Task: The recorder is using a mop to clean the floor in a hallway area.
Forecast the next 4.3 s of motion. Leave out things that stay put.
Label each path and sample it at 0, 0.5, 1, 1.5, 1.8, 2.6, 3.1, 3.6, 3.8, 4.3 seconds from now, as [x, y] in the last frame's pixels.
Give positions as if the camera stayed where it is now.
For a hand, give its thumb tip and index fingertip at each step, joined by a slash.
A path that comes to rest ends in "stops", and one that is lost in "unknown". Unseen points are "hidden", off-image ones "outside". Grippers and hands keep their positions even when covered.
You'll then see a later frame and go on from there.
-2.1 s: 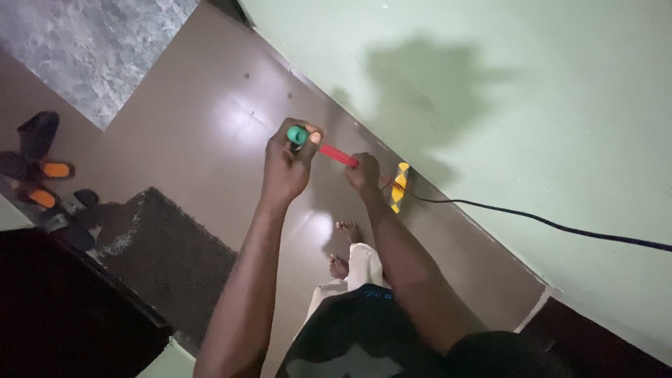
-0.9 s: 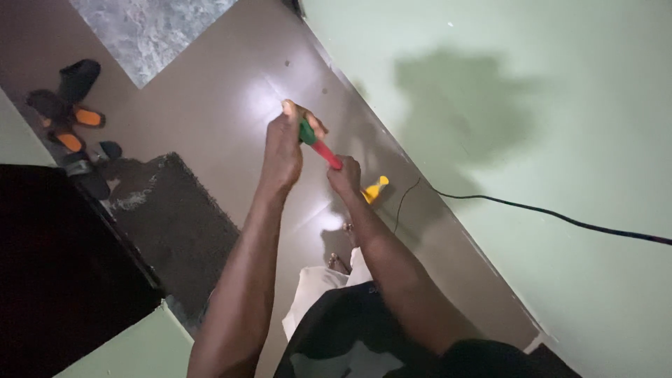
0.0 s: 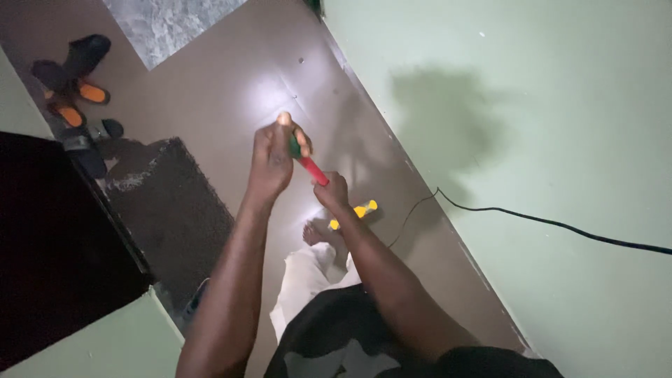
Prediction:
red-handled mop with yellow head: [323, 181] [266, 140] [258, 126] [269, 105] [263, 73] [351, 75] [312, 41] [345, 91] [337, 85] [290, 47]
left hand: [281, 117]/[304, 148] [190, 79]/[223, 109] [180, 42]/[209, 77] [206, 18]/[228, 55] outside/[227, 24] outside outside outside/[308, 12] outside/[292, 17] outside/[238, 2]
right hand: [317, 178]/[315, 178] [268, 144]/[271, 141] [272, 133]/[277, 133] [278, 117]/[286, 120] [255, 88]/[266, 91] [343, 94]/[348, 98] [307, 69]/[307, 69] [340, 117]/[341, 117] [333, 114]/[335, 113] [297, 79]/[295, 76]

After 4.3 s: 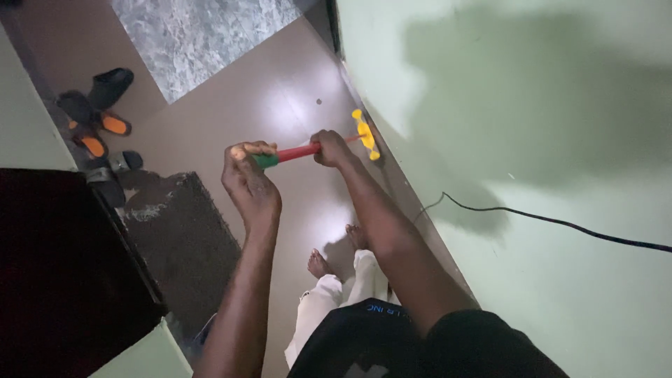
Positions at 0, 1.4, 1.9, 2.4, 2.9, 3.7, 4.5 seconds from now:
red-handled mop with yellow head: [312, 149] [296, 149] [280, 187] [246, 158] [268, 156] [248, 105] [237, 236]
left hand: [239, 155]/[262, 153] [272, 127]/[271, 157] [229, 150]/[225, 178] [198, 139]/[197, 166] [186, 96]/[206, 129] [131, 33]/[167, 67] [157, 191]/[165, 219]
right hand: [317, 153]/[314, 150] [282, 153]/[291, 150] [283, 193]/[284, 190] [239, 155]/[247, 157] [287, 157]/[290, 155] [266, 121]/[267, 120] [263, 242]/[267, 239]

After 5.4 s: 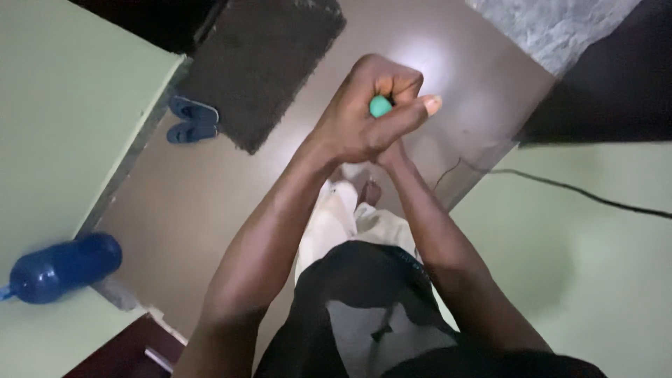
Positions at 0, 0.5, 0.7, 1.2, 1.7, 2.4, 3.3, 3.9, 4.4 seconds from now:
red-handled mop with yellow head: [378, 109] [285, 210] [282, 219] [331, 140] [282, 144] [275, 75] [281, 17] outside outside
left hand: [429, 109]/[381, 119] [311, 171]/[292, 182] [307, 173]/[285, 183] [365, 149]/[336, 150] [287, 68]/[272, 97] outside outside outside outside
right hand: [385, 96]/[372, 101] [287, 189]/[288, 174] [288, 192]/[290, 174] [377, 131]/[367, 141] [270, 140]/[273, 123] [292, 78]/[293, 62] [287, 32]/[285, 21] outside outside

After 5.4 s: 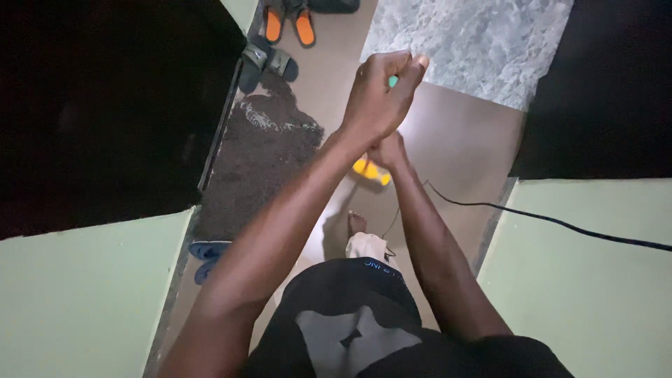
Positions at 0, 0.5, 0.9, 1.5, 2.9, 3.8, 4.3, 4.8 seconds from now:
red-handled mop with yellow head: [374, 155] [392, 169] [392, 142] [436, 181] [423, 154] [394, 149] [380, 147] [344, 135]
left hand: [425, 60]/[397, 89] [463, 73]/[446, 87] [511, 92]/[478, 105] [538, 119]/[513, 131] [604, 153]/[553, 160] [601, 141]/[557, 148] [467, 81]/[425, 107] [404, 73]/[361, 90]
right hand: [360, 139]/[365, 122] [373, 134]/[381, 111] [416, 121]/[418, 103] [412, 157]/[422, 134] [474, 110]/[477, 102] [479, 140]/[474, 125] [366, 150]/[366, 148] [340, 108]/[354, 89]

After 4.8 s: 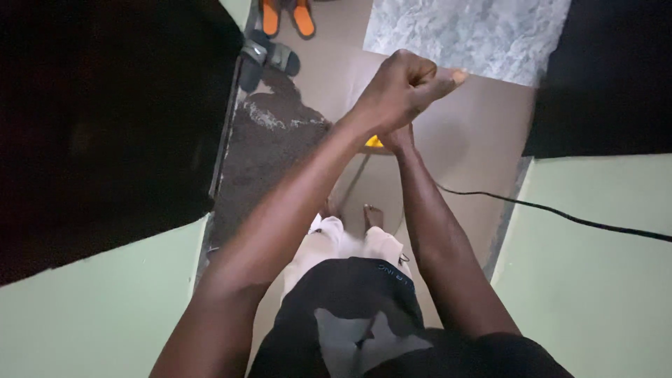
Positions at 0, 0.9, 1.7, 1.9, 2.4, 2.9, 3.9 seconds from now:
red-handled mop with yellow head: [378, 140] [474, 179] [554, 190] [560, 178] [562, 108] [590, 157] [618, 123]
left hand: [461, 79]/[410, 98] [617, 118]/[568, 137] outside/[661, 160] outside outside outside outside
right hand: [364, 108]/[376, 88] [466, 142]/[463, 155] [510, 182]/[510, 187] [510, 172]/[516, 175] [524, 94]/[519, 103] [539, 163]/[540, 166] [550, 133]/[550, 130]

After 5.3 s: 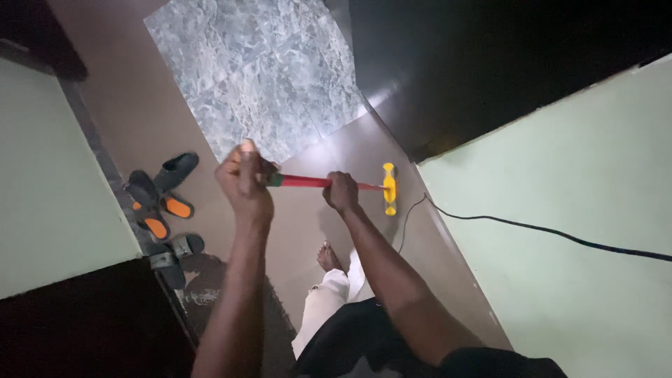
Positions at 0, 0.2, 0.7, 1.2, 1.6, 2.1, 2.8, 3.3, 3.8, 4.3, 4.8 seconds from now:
red-handled mop with yellow head: [326, 183] [317, 185] [289, 174] [288, 215] [306, 177] [277, 224] [177, 239] [197, 266] [181, 235] [145, 226] [150, 238]
left hand: [239, 145]/[254, 171] [254, 150]/[255, 182] [252, 147]/[237, 187] [218, 176]/[233, 196] [263, 156]/[250, 184] [224, 166]/[221, 199] [177, 196]/[178, 227] [88, 234]/[99, 263] [67, 179]/[82, 214] outside/[15, 199] [24, 178]/[30, 213]
right hand: [327, 188]/[329, 187] [316, 185]/[320, 183] [288, 174]/[288, 170] [285, 218]/[290, 218] [275, 173]/[274, 169] [288, 220]/[290, 214] [233, 170]/[228, 190] [222, 248]/[223, 231] [184, 212]/[179, 192] [198, 227]/[192, 225] [194, 238]/[188, 231]

